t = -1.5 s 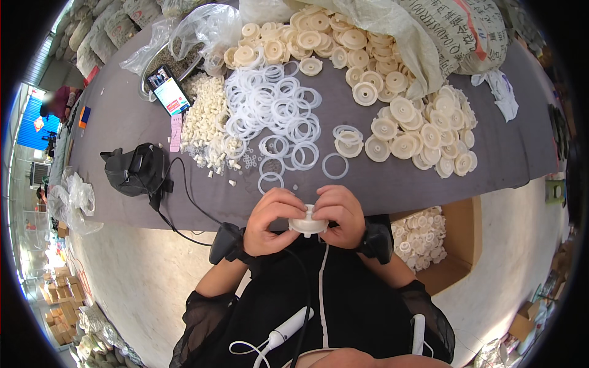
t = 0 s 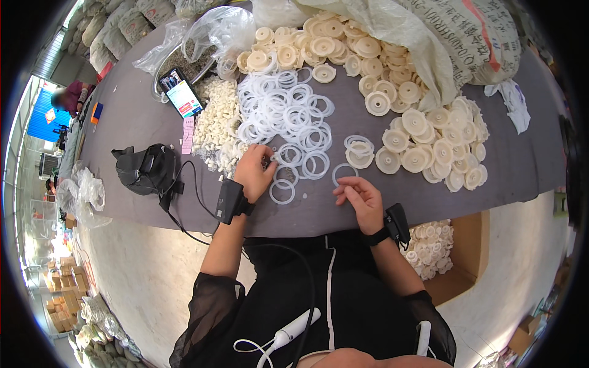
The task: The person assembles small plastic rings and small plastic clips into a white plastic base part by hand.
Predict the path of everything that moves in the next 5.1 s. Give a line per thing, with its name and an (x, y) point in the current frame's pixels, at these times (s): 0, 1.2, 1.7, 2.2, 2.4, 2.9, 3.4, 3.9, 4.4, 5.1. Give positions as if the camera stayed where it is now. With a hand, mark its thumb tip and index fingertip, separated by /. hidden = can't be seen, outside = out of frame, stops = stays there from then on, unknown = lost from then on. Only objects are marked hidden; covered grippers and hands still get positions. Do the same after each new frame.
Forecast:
small white plastic clip: hidden (314, 193) (331, 185) (331, 187) (330, 187) (331, 186) (322, 186) (307, 187) (308, 190) (308, 197)
left hand: (274, 163)/(271, 156) (307, 197)/(307, 192) (292, 179)/(289, 170) (289, 173)/(285, 169) (283, 171)/(281, 167) (279, 172)/(279, 163) (284, 177)/(284, 170) (283, 179)/(281, 175) (283, 199)/(276, 193) (299, 199)/(300, 185)
right hand: (346, 189)/(339, 181) (318, 193)/(312, 184) (335, 186)/(333, 181) (335, 187)/(332, 183) (335, 187)/(331, 183) (336, 188)/(332, 182) (325, 189)/(324, 182) (310, 190)/(309, 182) (310, 193)/(309, 186) (314, 201)/(309, 187)

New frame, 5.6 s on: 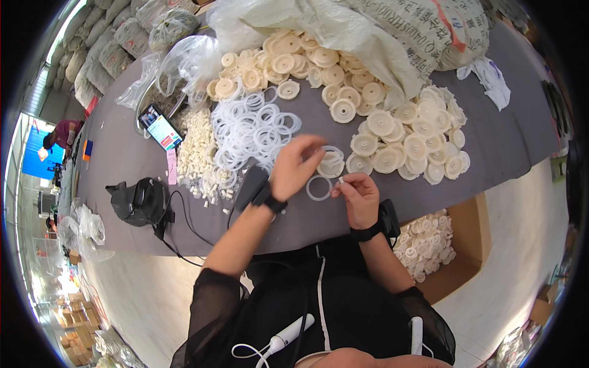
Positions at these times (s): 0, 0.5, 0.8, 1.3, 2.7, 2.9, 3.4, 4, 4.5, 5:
cream plastic round base: (342, 110) (332, 122) (320, 176) (302, 200) (310, 209) (293, 221) (291, 236) (288, 236) (291, 235) (382, 130)
small white plastic clip: (341, 179) (339, 177) (323, 188) hidden hidden hidden hidden hidden hidden hidden
left hand: (322, 155)/(322, 139) (329, 129)/(334, 113) (312, 184)/(316, 162) (297, 210)/(299, 189) (259, 175)/(257, 172) (280, 196)/(278, 192) (285, 226)/(289, 221) (292, 249)/(293, 222) (293, 250)/(291, 231) (275, 215)/(273, 206)
right hand: (339, 187)/(340, 181) (342, 182)/(340, 174) (324, 195)/(323, 184) (308, 212)/(305, 203) (313, 207)/(310, 196) (305, 221)/(301, 212) (305, 232)/(299, 224) (310, 233)/(301, 227) (310, 231)/(303, 225) (411, 145)/(385, 137)

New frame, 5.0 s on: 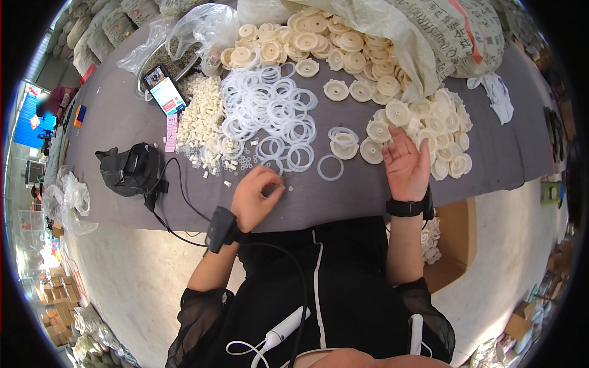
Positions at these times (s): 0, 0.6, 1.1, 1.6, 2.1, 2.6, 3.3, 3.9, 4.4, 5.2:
cream plastic round base: (307, 67) (307, 67) (307, 67) (307, 67) (307, 67) (307, 67) (307, 67) (307, 67) (314, 67) (329, 148)
small white plastic clip: hidden hidden hidden (301, 181) (307, 180) (313, 180) (308, 182) (342, 169) (344, 167) (327, 165)
left hand: (281, 191)/(281, 182) (287, 193)/(288, 187) (253, 148)/(254, 141) (294, 181)/(293, 176) (309, 194)/(313, 182) (295, 182)/(295, 167) (303, 188)/(302, 182) (324, 154)/(326, 139) (312, 81)/(305, 68) (313, 144)/(308, 140)
right hand: (426, 138)/(401, 127) (306, 184)/(304, 174) (304, 186)/(302, 178) (308, 183)/(304, 173) (313, 182)/(306, 176) (314, 177)/(311, 170) (313, 182)/(312, 175) (346, 172)/(344, 168) (346, 173)/(347, 166) (331, 173)/(331, 165)

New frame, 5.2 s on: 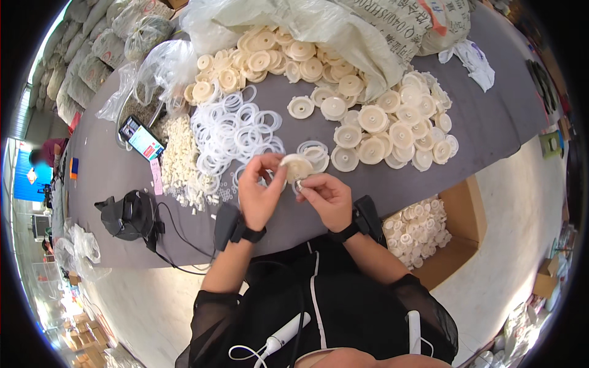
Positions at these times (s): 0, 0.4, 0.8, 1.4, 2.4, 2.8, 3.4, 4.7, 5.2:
cream plastic round base: (295, 168) (286, 195) (289, 210) (305, 199) (276, 244) (275, 244) (274, 244) hidden hidden
small white plastic clip: (299, 184) (290, 199) hidden hidden hidden hidden hidden hidden hidden
left hand: (281, 166)/(276, 164) (280, 205)/(273, 202) (281, 219)/(274, 215) (234, 201)/(235, 197) (272, 231)/(274, 227) (271, 233)/(274, 227) (281, 255)/(275, 233) (263, 191)/(262, 188) (188, 196)/(184, 194)
right hand: (305, 191)/(303, 183) (296, 205)/(296, 194) (295, 215)/(296, 193) (310, 197)/(302, 190) (295, 235)/(283, 229) (293, 236)/(283, 230) (291, 241)/(285, 233) (344, 159)/(328, 153) (319, 182)/(312, 177)

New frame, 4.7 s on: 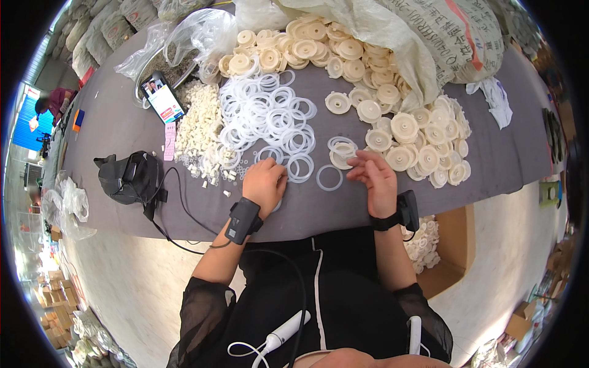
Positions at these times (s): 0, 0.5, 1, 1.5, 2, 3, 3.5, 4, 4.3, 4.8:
cream plastic round base: (361, 97) (361, 97) (361, 97) (361, 97) (361, 97) (361, 97) (361, 97) (361, 97) (361, 97) (344, 106)
small white plastic clip: hidden hidden hidden (306, 193) (317, 185) (307, 195) (306, 195) (324, 191) (365, 179) (356, 178)
left hand: (283, 176)/(283, 172) (203, 167)/(199, 163) (239, 177)/(231, 173) (281, 196)/(282, 186) (267, 177)/(268, 173) (298, 201)/(300, 194) (297, 201)/(301, 185) (314, 195)/(319, 159) (351, 133)/(364, 115) (336, 106)/(340, 92)
right hand: (374, 160)/(358, 152) (344, 178)/(337, 171) (343, 177)/(337, 171) (304, 198)/(300, 193) (319, 189)/(315, 181) (313, 196)/(306, 190) (312, 198)/(308, 192) (324, 198)/(320, 186) (360, 185)/(361, 174) (358, 182)/(357, 173)

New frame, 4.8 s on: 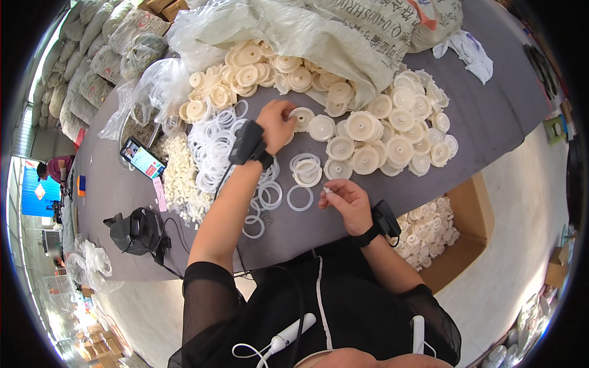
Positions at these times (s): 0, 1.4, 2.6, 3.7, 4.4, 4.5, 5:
cream plastic round base: hidden (286, 219) (304, 211) (282, 254) (270, 245) stops
cream plastic round base: (301, 119) (281, 137) stops
left hand: (293, 121)/(293, 106) (278, 229)/(268, 232) (243, 226)/(242, 224) (270, 245)/(272, 243) (268, 258)/(266, 238) (270, 253)/(266, 240) (273, 244)/(266, 238)
right hand: (329, 195)/(326, 185) (287, 229)/(289, 211) (300, 214)/(300, 200) (294, 248)/(281, 244) (277, 250)/(277, 240) stops

